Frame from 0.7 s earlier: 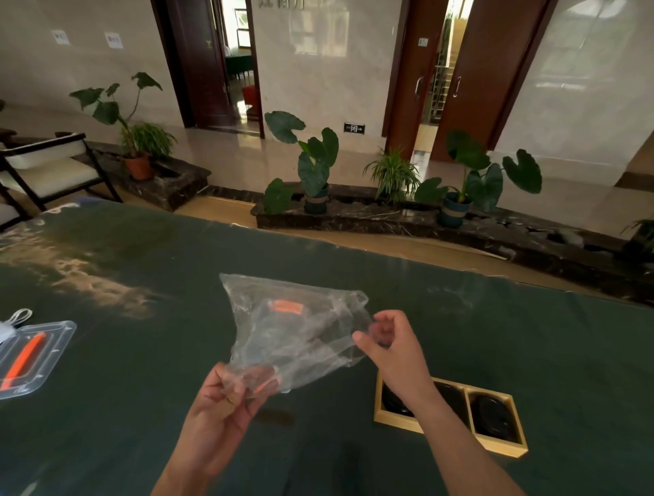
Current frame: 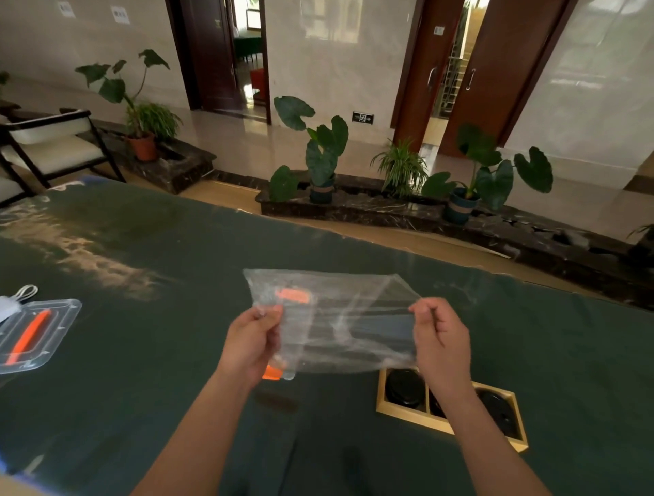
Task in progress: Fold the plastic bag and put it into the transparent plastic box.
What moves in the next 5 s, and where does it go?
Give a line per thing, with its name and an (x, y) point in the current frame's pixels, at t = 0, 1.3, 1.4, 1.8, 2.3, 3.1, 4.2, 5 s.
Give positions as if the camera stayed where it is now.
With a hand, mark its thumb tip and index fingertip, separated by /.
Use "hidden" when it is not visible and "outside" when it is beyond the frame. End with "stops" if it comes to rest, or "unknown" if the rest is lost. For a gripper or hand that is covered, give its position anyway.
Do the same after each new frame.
clear plastic bag: (337, 322) (341, 350) (335, 357) (326, 386) (324, 411) (289, 390) (279, 446) (329, 410)
left hand: (284, 311)/(275, 318) (285, 314)/(272, 326) (283, 323)/(270, 327) (253, 373)/(246, 362) (335, 397)/(337, 380) (283, 399)/(261, 341) (256, 419)/(255, 410) (314, 435)/(312, 415)
right hand: (419, 304)/(405, 313) (375, 364)/(378, 348) (382, 368)/(379, 350) (408, 369)/(409, 376) (379, 333)/(367, 333) (318, 365)/(303, 363) (287, 460)/(287, 422) (345, 433)/(345, 409)

